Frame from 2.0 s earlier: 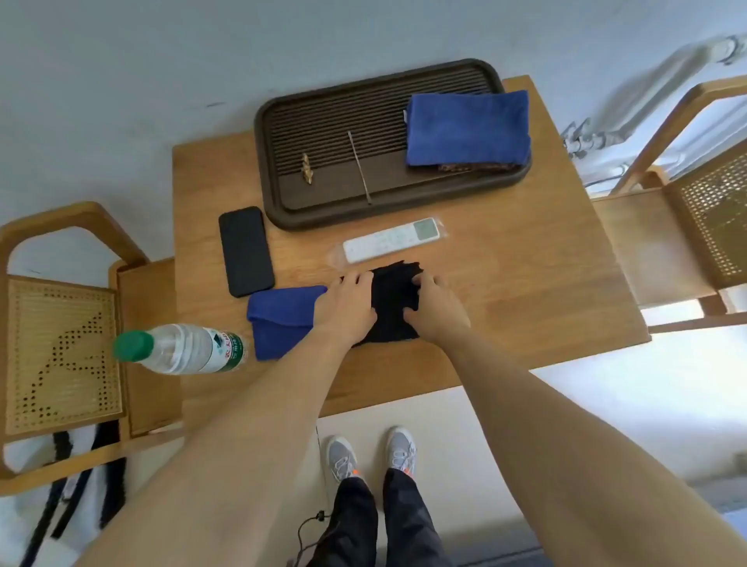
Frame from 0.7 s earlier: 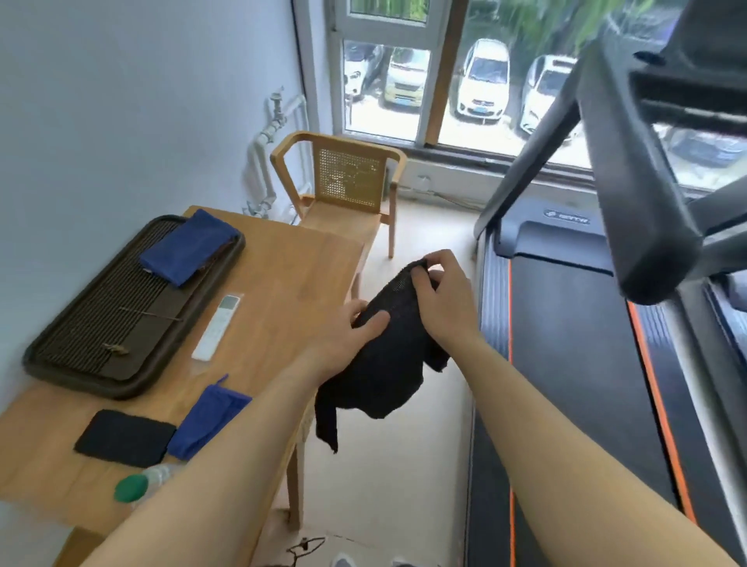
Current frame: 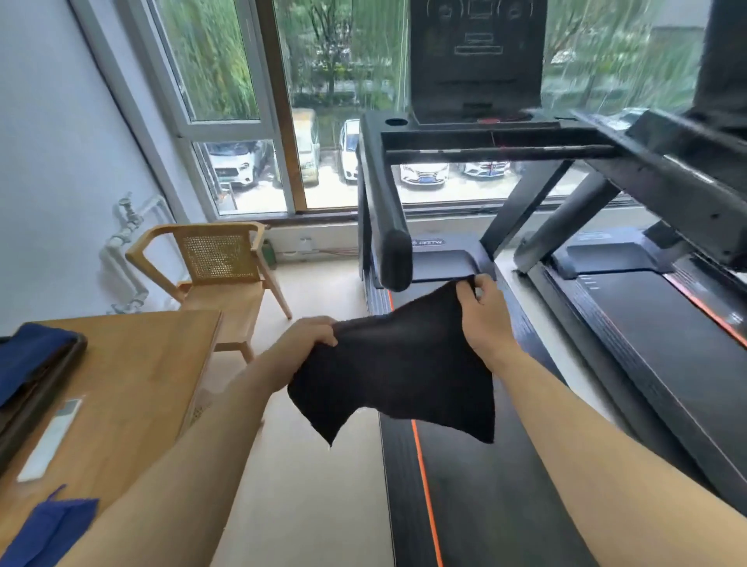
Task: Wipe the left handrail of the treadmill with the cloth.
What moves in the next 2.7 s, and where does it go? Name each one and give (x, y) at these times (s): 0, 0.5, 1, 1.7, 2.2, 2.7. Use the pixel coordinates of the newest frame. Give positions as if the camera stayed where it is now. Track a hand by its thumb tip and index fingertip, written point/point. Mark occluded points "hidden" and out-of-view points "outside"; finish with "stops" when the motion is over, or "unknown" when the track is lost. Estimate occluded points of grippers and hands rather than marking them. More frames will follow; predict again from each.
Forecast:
black cloth: (397, 362) (403, 236) (393, 253) (403, 246) (397, 230) (397, 232)
left hand: (338, 346)/(345, 348) (358, 190)/(350, 187) (385, 216)/(387, 232) (389, 215)/(380, 234) (379, 207)/(380, 227) (374, 238)/(388, 244)
right hand: (461, 279)/(458, 287) (468, 183)/(469, 186) (400, 220)/(400, 223) (397, 224)/(403, 234) (400, 213)/(402, 204) (389, 230)/(387, 234)

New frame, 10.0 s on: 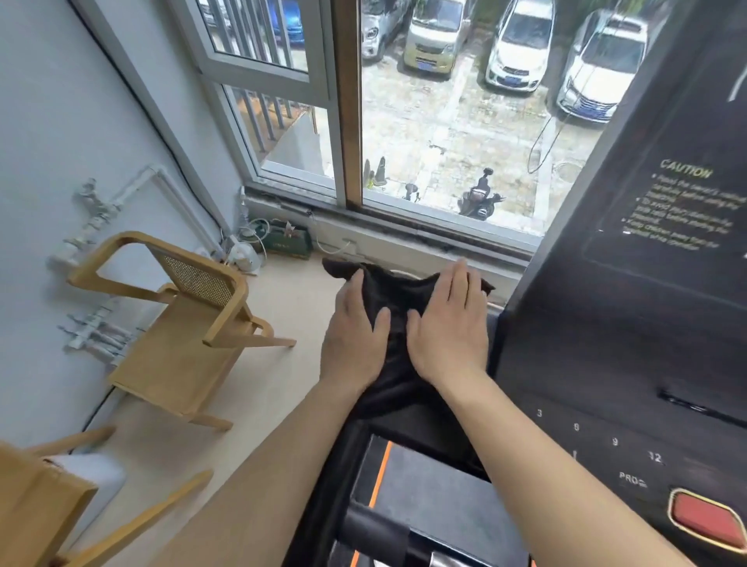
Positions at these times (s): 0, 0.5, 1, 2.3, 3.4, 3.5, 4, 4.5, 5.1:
black cloth: (397, 330) (415, 320) (419, 323) (431, 330) (411, 396) (401, 401) (416, 404) (424, 395) (427, 391)
left hand: (385, 307)/(360, 272) (421, 264)/(420, 267) (425, 259)/(418, 274) (423, 321)/(429, 288) (401, 394)/(408, 360) (396, 396)/(410, 373) (406, 404)/(418, 387) (416, 345)/(414, 327) (435, 341)/(438, 331)
right hand: (413, 307)/(454, 270) (446, 267)/(446, 272) (447, 267)/(441, 277) (437, 328)/(472, 297) (413, 400)/(433, 359) (405, 389)/(423, 351) (438, 415)/(461, 396) (469, 361)/(466, 347) (472, 372)/(476, 371)

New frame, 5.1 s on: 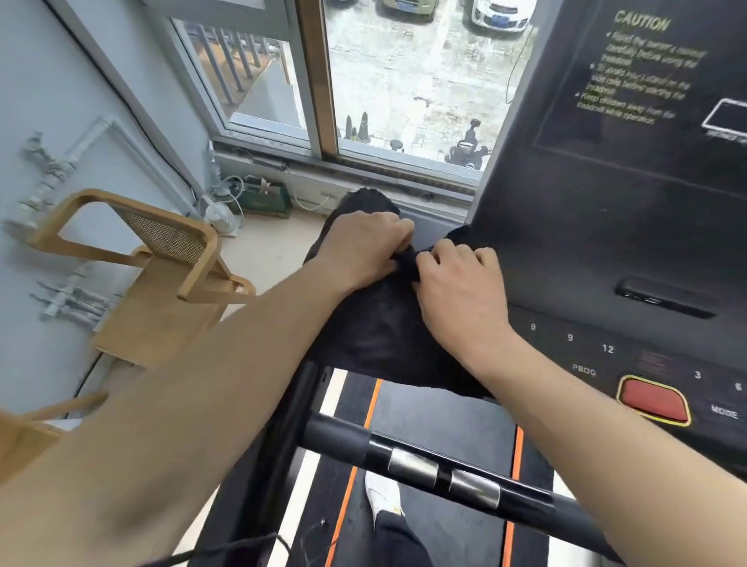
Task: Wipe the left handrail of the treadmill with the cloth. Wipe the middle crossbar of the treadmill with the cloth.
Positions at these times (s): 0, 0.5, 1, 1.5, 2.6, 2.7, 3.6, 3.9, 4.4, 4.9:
black cloth: (388, 306) (381, 310) (381, 309) (384, 312) (339, 344) (331, 352) (365, 466) (364, 444) (380, 447) (381, 446)
left hand: (395, 257)/(396, 245) (370, 278)/(369, 266) (388, 307)/(383, 299) (379, 306)/(379, 280) (327, 367)/(325, 319) (316, 378)/(311, 327) (347, 473)/(363, 418) (346, 447)/(356, 424) (351, 446)/(361, 441) (370, 463)/(366, 443)
right hand: (433, 284)/(436, 282) (409, 276)/(402, 275) (398, 311)/(426, 327) (403, 333)/(418, 331) (337, 389)/(352, 334) (332, 392)/(345, 340) (410, 504)/(419, 463) (371, 476)/(385, 462) (400, 467)/(403, 454) (381, 473)/(388, 452)

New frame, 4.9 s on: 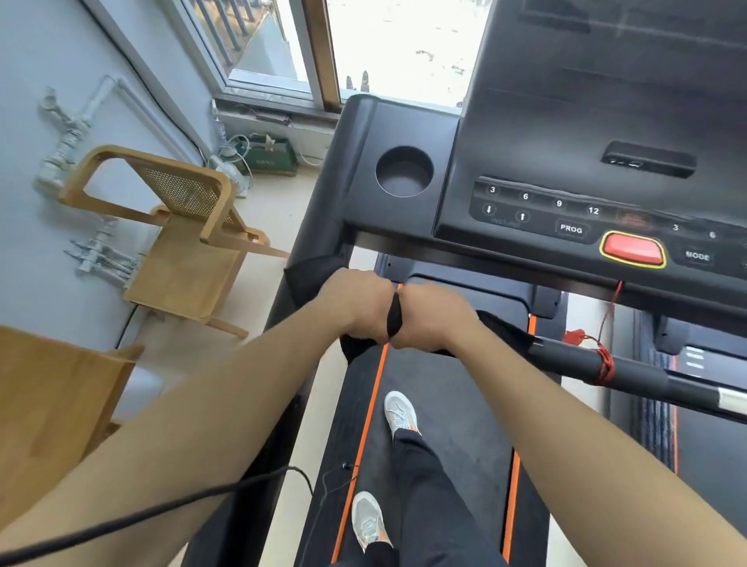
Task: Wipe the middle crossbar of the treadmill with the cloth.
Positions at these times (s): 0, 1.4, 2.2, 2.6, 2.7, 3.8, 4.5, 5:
black cloth: (393, 313) (456, 330) (491, 342) (504, 348) (501, 354) (527, 361) outside (685, 383)
left hand: (385, 327)/(380, 312) (444, 342)/(443, 329) (483, 363)/(479, 346) (512, 387)/(502, 363) (530, 385)/(511, 368) (510, 368)/(529, 342) (730, 442)/(740, 458) (655, 312)/(645, 309)
right hand: (394, 334)/(400, 320) (470, 342)/(469, 331) (504, 367)/(511, 355) (525, 376)/(536, 365) (533, 379)/(535, 370) (555, 399)/(551, 362) outside outside

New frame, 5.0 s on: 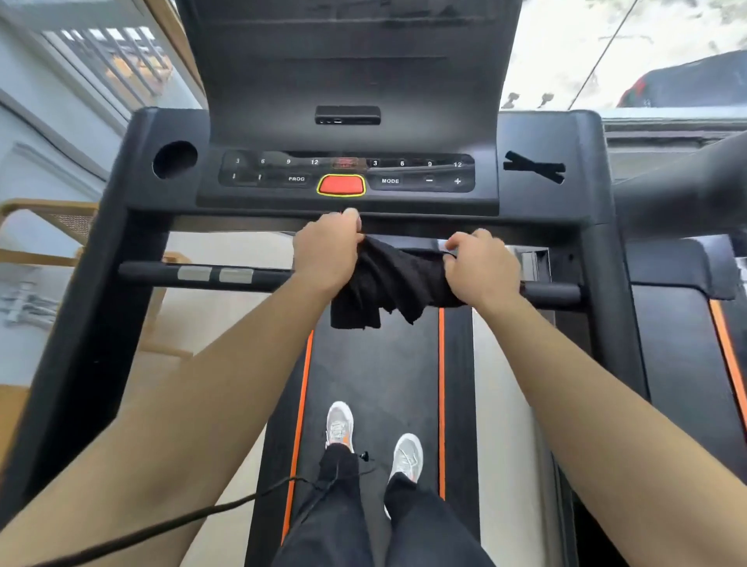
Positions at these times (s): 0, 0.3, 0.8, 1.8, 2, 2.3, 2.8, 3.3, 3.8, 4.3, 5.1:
black cloth: (397, 281) (404, 284) (400, 278) (398, 297) (397, 321) (407, 292) (432, 294) (458, 292) (480, 285) (463, 323) (491, 290)
left hand: (353, 228)/(353, 229) (389, 301)/(386, 281) (373, 304)/(378, 272) (389, 308)/(384, 298) (398, 305)/(393, 293) (398, 302)/(395, 289) (423, 306)/(419, 294) (446, 303)/(443, 294) (467, 311)/(462, 280) (462, 316)/(459, 304) (474, 293)/(478, 286)
right hand: (449, 251)/(450, 247) (398, 301)/(415, 281) (421, 257)/(430, 246) (403, 306)/(409, 295) (408, 305)/(412, 296) (418, 301)/(420, 289) (438, 305)/(445, 291) (465, 305)/(470, 293) (505, 303)/(505, 290) (475, 317)/(476, 305) (515, 304)/(505, 296)

